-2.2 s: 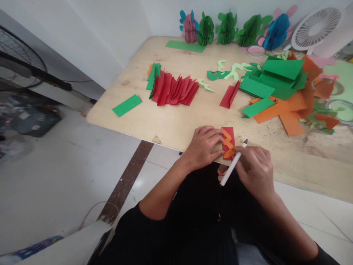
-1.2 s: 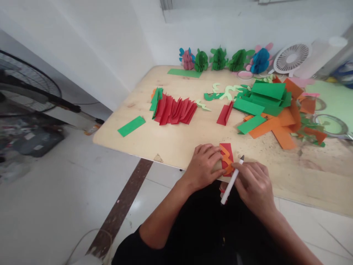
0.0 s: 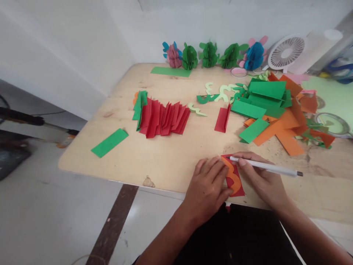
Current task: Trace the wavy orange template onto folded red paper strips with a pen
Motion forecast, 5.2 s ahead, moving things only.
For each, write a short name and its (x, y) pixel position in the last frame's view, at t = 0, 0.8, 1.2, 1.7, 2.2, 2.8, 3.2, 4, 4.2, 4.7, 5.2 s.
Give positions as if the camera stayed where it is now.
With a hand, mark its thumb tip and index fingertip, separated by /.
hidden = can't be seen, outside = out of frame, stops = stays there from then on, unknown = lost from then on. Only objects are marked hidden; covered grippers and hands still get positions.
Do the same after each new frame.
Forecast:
white pen: (265, 166) (256, 162) (254, 164) (258, 171) (268, 181) (270, 185) (272, 190) (272, 186) (279, 184) (272, 184) (272, 186)
right hand: (238, 160)/(232, 158) (231, 158)/(228, 156) (230, 159)/(227, 158) (234, 165)/(231, 162) (242, 172)/(239, 170) (244, 174)/(241, 172) (246, 179)/(243, 176) (245, 179)/(241, 178) (249, 177)/(245, 178) (245, 178)/(240, 176) (245, 178)/(241, 177)

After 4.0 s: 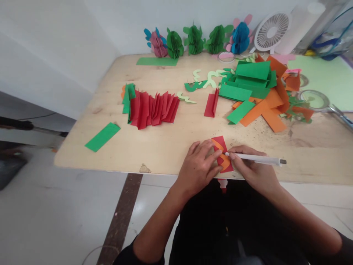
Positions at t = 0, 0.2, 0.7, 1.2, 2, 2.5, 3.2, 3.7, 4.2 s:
white pen: (255, 158) (260, 155) (255, 157) (255, 157) (262, 166) (263, 168) (270, 173) (254, 190) (248, 194)
right hand: (231, 155)/(229, 155) (234, 152)/(231, 154) (231, 154)/(228, 154) (231, 154)/(228, 155) (237, 160)/(235, 159) (238, 161)/(235, 160) (242, 163)/(239, 160) (235, 171)/(229, 162) (233, 175)/(224, 167)

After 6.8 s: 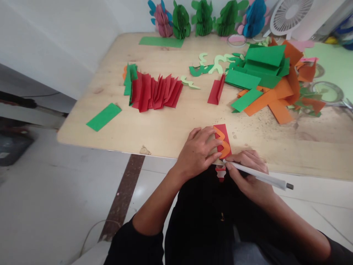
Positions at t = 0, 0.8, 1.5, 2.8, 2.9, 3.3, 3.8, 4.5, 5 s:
white pen: (257, 174) (261, 172) (267, 168) (260, 165) (261, 164) (253, 175) (245, 177) (248, 169) (235, 161)
right hand: (228, 162)/(226, 164) (232, 161)/(231, 163) (237, 156)/(236, 158) (237, 151)/(235, 152) (238, 152)/(236, 152) (235, 156)/(228, 147) (233, 157)/(228, 149) (236, 154)/(230, 144) (226, 153)/(220, 140)

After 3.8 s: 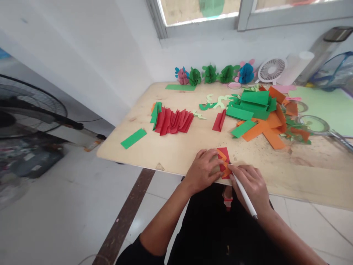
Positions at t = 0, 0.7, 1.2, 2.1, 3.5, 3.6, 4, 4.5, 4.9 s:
white pen: (243, 194) (245, 186) (235, 180) (234, 180) (242, 158) (241, 158) (239, 159) (240, 159) (244, 163)
left hand: (224, 174)/(224, 166) (225, 176)/(224, 164) (224, 175)/(224, 160) (218, 177)/(219, 163) (211, 176)/(219, 161) stops
right hand: (232, 175)/(227, 167) (234, 172)/(228, 163) (227, 172)/(221, 159) (228, 171)/(219, 159) (222, 154)/(220, 153) (221, 155)/(220, 153) (220, 154)/(218, 154) (222, 155)/(219, 154) (225, 158)/(222, 157)

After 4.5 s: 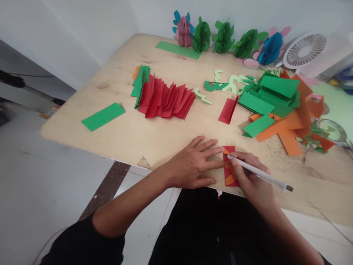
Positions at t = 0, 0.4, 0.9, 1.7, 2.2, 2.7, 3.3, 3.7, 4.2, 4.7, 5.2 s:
white pen: (259, 172) (264, 178) (266, 180) (260, 190) (266, 174) (264, 173) (265, 173) (265, 173) (266, 173) (269, 173) (265, 173)
right hand: (234, 161)/(229, 158) (237, 165)/(233, 162) (238, 167)/(234, 164) (238, 172)/(230, 163) (238, 164)/(234, 162) (235, 163)/(233, 164) (236, 163)/(233, 164) (235, 164)/(233, 164) (236, 164)/(234, 165) (240, 162)/(237, 163) (237, 162)/(233, 159)

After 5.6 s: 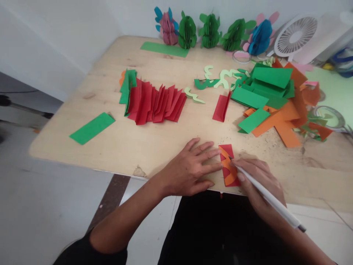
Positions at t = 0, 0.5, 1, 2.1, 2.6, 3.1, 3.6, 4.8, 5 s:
white pen: (269, 197) (256, 206) (257, 206) (258, 206) (259, 207) (277, 202) (266, 189) (272, 194) (273, 196)
left hand: (213, 184)/(222, 168) (215, 186)/(224, 169) (216, 200)/(225, 180) (215, 200)/(225, 181) stops
right hand: (239, 175)/(232, 164) (237, 185)/(230, 174) (238, 184)/(231, 175) (238, 183)/(233, 175) (238, 183)/(233, 174) (244, 181)/(237, 173) (235, 176)/(233, 174) (241, 179)/(238, 177) (243, 179)/(239, 179)

